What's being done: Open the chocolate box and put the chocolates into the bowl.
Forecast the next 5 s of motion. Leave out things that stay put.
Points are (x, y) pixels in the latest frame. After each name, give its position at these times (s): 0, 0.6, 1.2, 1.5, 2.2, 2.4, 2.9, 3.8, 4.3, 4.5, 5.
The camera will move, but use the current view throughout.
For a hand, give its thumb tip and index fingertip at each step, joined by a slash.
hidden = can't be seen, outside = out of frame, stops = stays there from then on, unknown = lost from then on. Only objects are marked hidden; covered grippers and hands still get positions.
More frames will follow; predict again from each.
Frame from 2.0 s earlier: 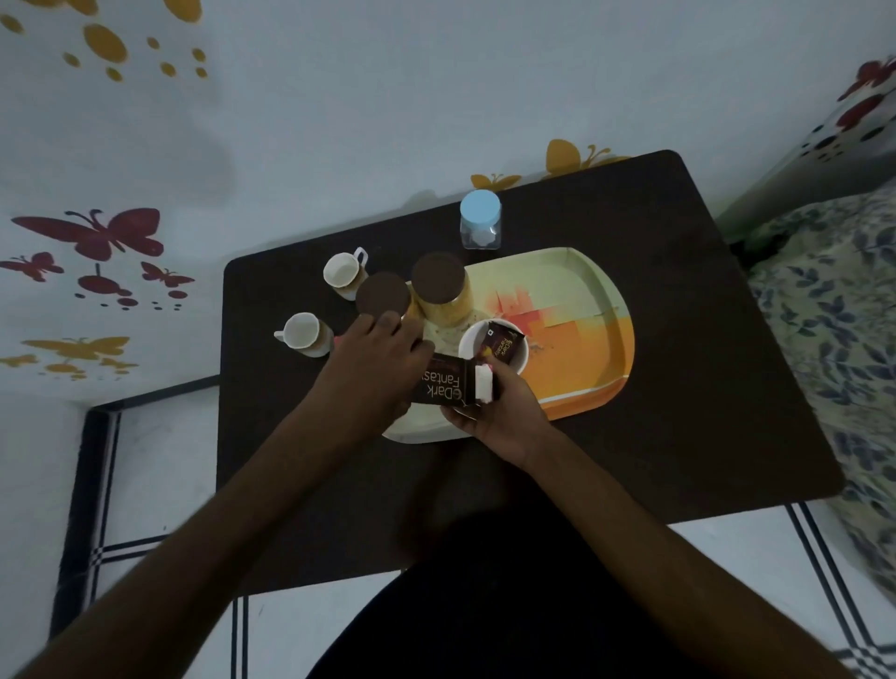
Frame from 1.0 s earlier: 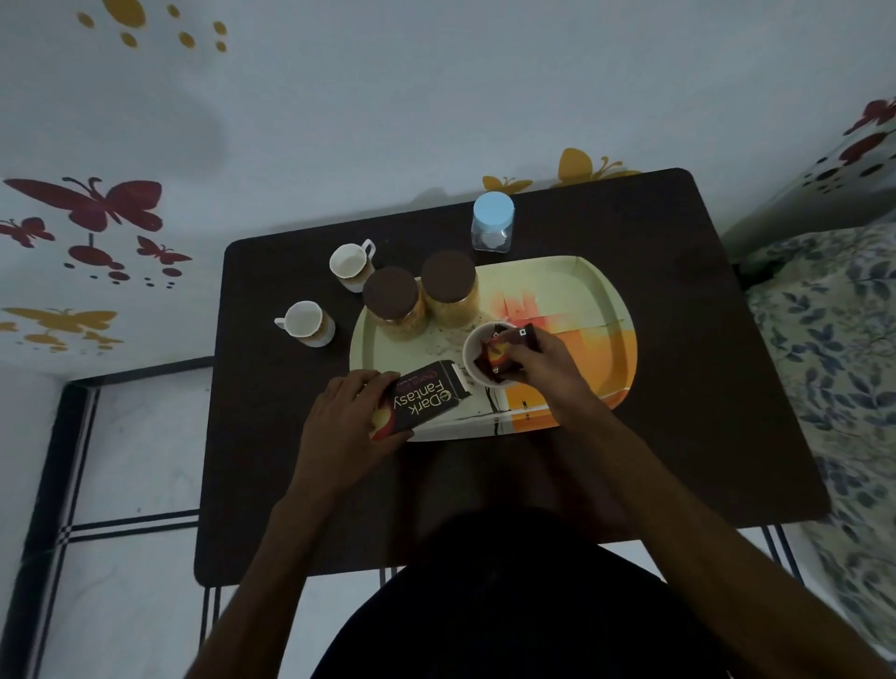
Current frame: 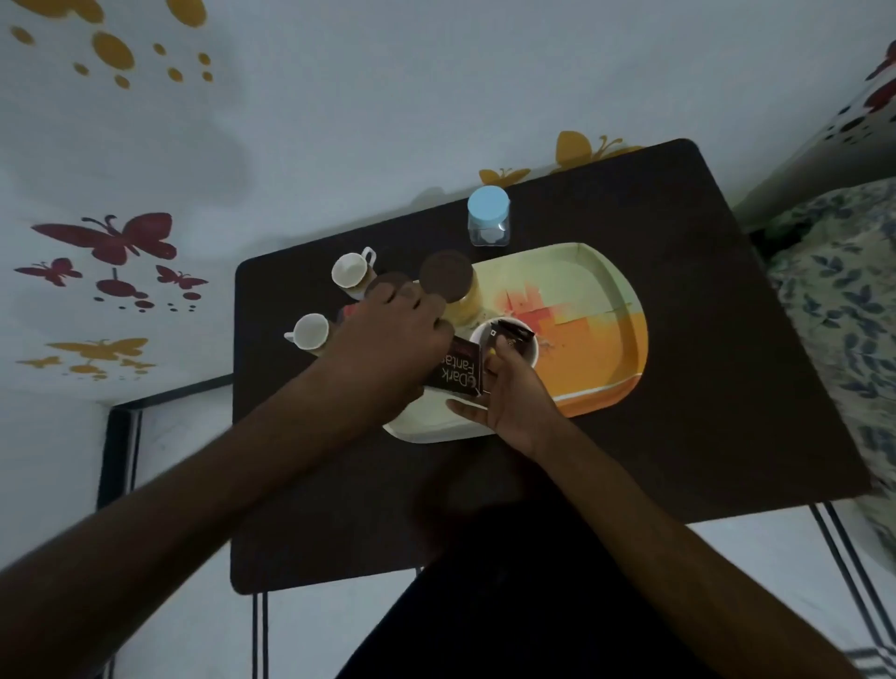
Dark Fantasy chocolate box: (445, 364) (441, 363) (441, 357) (440, 357) (443, 366) (441, 366) (443, 367) (448, 364) (433, 359) (414, 342) (401, 360)
dark wrapped chocolate packet: hidden hidden hidden hidden hidden hidden hidden hidden hidden (476, 374) (501, 349)
left hand: (424, 371)/(447, 312) (404, 391)/(416, 329) (397, 403)/(403, 339) (399, 401)/(404, 338) (391, 401)/(403, 342) (392, 400)/(405, 341) (388, 398)/(408, 340) (399, 390)/(420, 333) (388, 385)/(405, 325) (371, 376)/(384, 311) (381, 396)/(371, 342)
right hand: (496, 335)/(456, 359) (492, 348)/(473, 355) (486, 325)/(443, 343) (487, 328)/(442, 345) (475, 355)/(451, 356) (466, 353)/(443, 356) (497, 320)/(423, 351) (490, 318)/(419, 346) (486, 317)/(428, 345) (483, 351)/(462, 357) (499, 343)/(499, 325)

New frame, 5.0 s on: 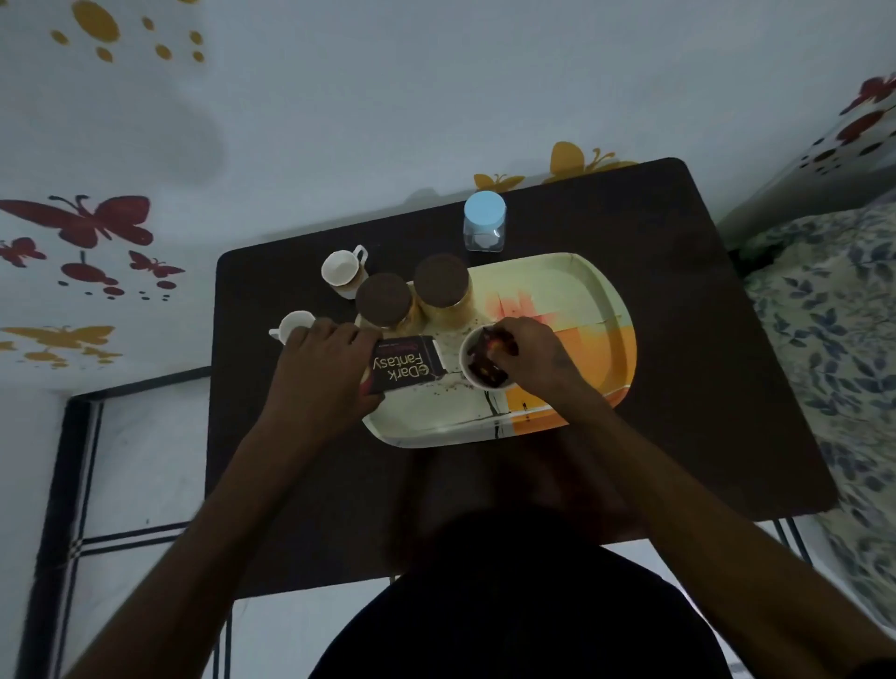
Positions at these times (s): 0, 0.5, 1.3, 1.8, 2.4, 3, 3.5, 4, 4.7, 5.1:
Dark Fantasy chocolate box: (393, 364) (414, 413) (436, 425) (456, 425) (469, 424) (627, 402) (722, 366) (722, 303) (679, 251) (666, 292)
dark wrapped chocolate packet: (491, 356) (495, 350) (563, 275) stops
small white bowl: (489, 358) (489, 358) (496, 356) (553, 288) (564, 277) stops
left hand: (372, 401)/(364, 344) (412, 450)/(380, 413) (433, 444)/(400, 412) (480, 425)/(444, 393) (515, 432)/(476, 398) (775, 421)/(738, 366) outside outside (895, 139)/(862, 132) (855, 180)/(860, 177)
right hand: (492, 349)/(492, 331) (500, 364)/(502, 332) (519, 364)/(528, 363) (568, 294)/(583, 299) (591, 287)/(597, 294) (770, 383)/(781, 335) outside outside outside (885, 181)/(877, 173)

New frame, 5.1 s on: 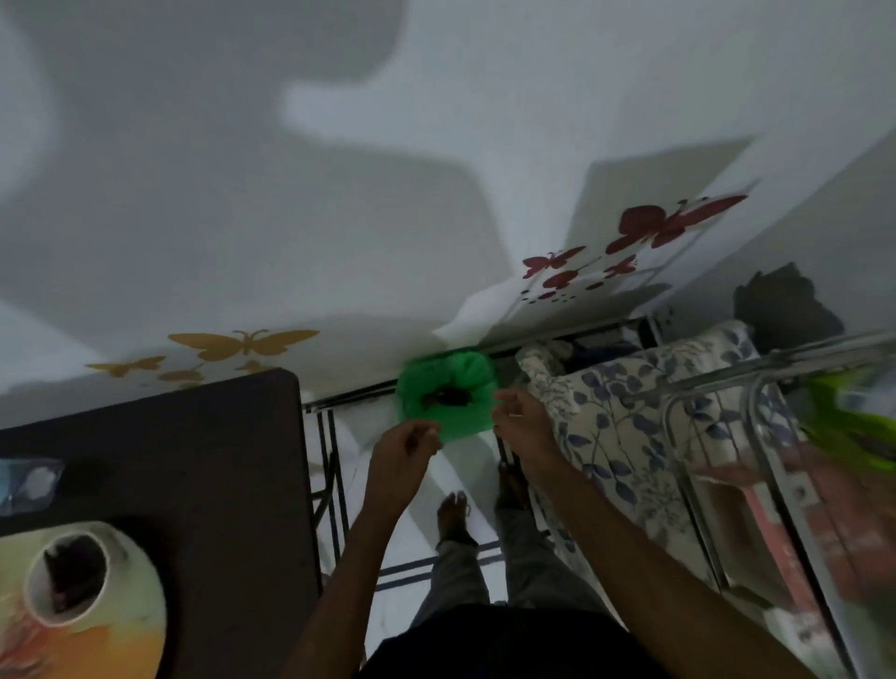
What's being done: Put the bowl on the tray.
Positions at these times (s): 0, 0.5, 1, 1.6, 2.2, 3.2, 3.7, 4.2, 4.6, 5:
left hand: (432, 436)/(438, 431) (740, 556)/(742, 570) outside outside outside outside outside outside outside outside
right hand: (496, 412)/(491, 401) (784, 564)/(782, 545) outside outside outside outside outside outside outside outside

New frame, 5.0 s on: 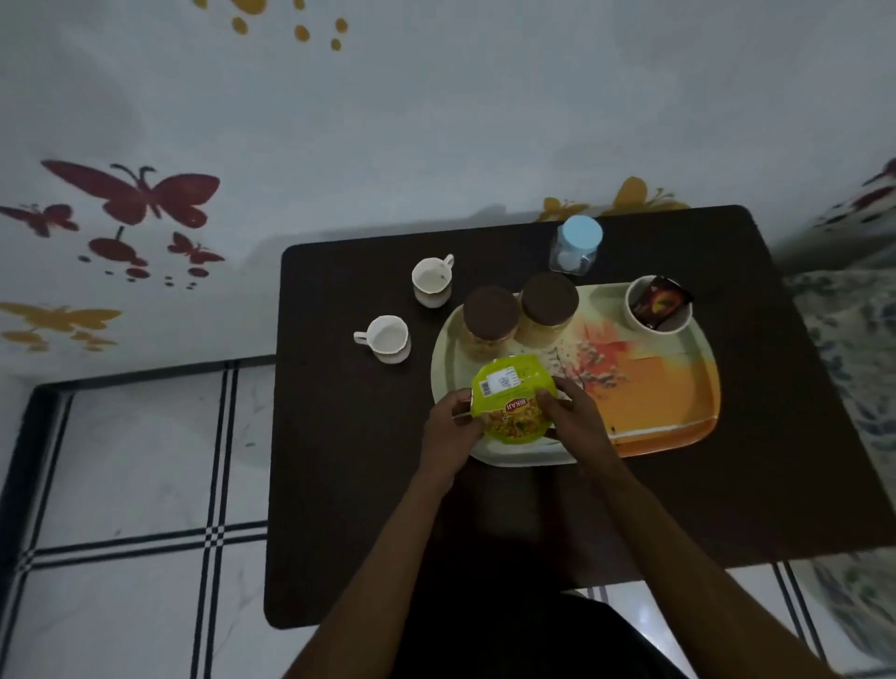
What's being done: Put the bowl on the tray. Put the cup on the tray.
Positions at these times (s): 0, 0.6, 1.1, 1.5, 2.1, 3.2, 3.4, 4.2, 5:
small white cup: (388, 339) (388, 339) (388, 339) (388, 339) (388, 339) (376, 358) (352, 381) (363, 468) (520, 508)
small white cup: (431, 280) (431, 280) (431, 280) (431, 280) (431, 280) (426, 280) (417, 290) (445, 465) (617, 513)
left hand: (483, 421)/(483, 397) (476, 419)/(470, 412) (477, 434)/(471, 431) (477, 434)/(470, 430) (433, 422)/(438, 418) (379, 380)/(386, 336) (366, 403)/(364, 359) (385, 480)/(368, 436) (552, 526)/(527, 471)
right hand: (540, 391)/(539, 382) (533, 397)/(538, 382) (531, 413)/(536, 393) (532, 414)/(536, 392) (546, 380)/(549, 356) (410, 288)/(425, 253) (400, 300)/(404, 271) (434, 485)/(428, 434) (599, 528)/(616, 479)

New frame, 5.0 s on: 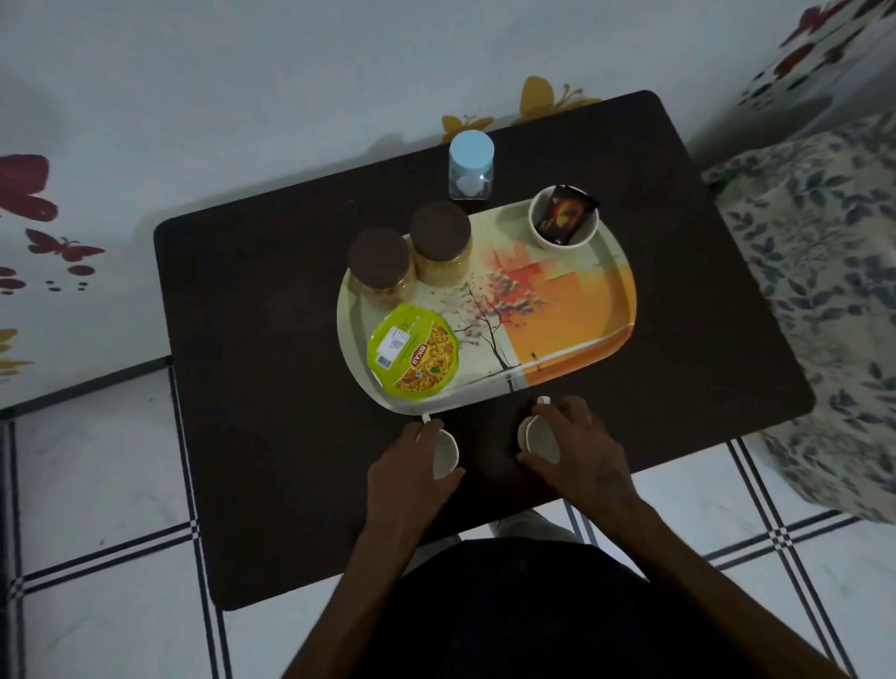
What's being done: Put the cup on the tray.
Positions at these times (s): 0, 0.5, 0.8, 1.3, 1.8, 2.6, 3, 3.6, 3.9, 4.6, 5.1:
snack container with lime-green lid: (413, 351) (413, 351) (413, 351) (413, 351) (413, 351) (413, 351) (410, 347) (406, 357) (402, 357) (389, 356) (389, 356)
small white cup: (438, 454) (443, 460) (441, 466) (447, 463) (475, 444) (495, 347) (490, 350) (473, 356) (470, 360) (478, 360) (477, 363)
small white cup: (539, 438) (536, 442) (544, 432) (546, 432) (545, 418) (531, 336) (533, 337) (542, 332) (542, 332) (520, 345) (520, 349)
left hand: (470, 465)/(443, 416) (427, 505)/(459, 441) (470, 448)/(424, 444) (472, 480)/(449, 425) (497, 456)/(469, 399) (520, 365)/(478, 332) (460, 383)/(431, 312) (438, 402)/(437, 325) (439, 400)/(432, 321) (486, 389)/(471, 338) (481, 393)/(471, 340)
right hand: (518, 457)/(533, 406) (542, 466)/(508, 445) (528, 444)/(529, 404) (536, 450)/(537, 398) (545, 441)/(532, 388) (524, 361)/(520, 304) (519, 366)/(515, 305) (482, 387)/(471, 335) (476, 388)/(466, 334) (522, 370)/(512, 319) (524, 375)/(511, 322)

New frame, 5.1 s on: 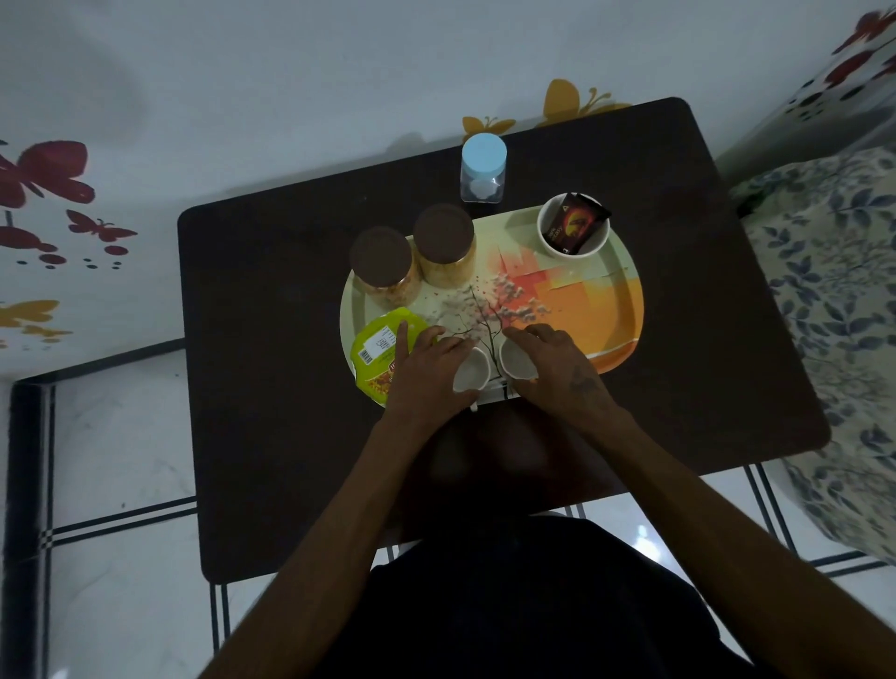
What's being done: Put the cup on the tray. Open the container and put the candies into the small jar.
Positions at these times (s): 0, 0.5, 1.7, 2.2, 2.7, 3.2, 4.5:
small clear jar: (483, 182) (483, 182) (483, 182) (481, 181) (486, 172) (519, 318) (557, 465)
light blue jar lid: (484, 153) (484, 153) (484, 153) (481, 153) (494, 149) (562, 318) (613, 425)
left hand: (473, 398)/(467, 345) (472, 400)/(466, 350) (482, 386)/(460, 344) (449, 329)/(451, 318) (437, 343)/(443, 332) (533, 368)/(509, 279) (583, 501)/(550, 440)
right hand: (518, 384)/(509, 329) (517, 385)/(512, 331) (512, 360)/(522, 306) (499, 174)/(484, 127) (488, 177)/(493, 126) (534, 317)/(560, 294) (609, 454)/(613, 429)

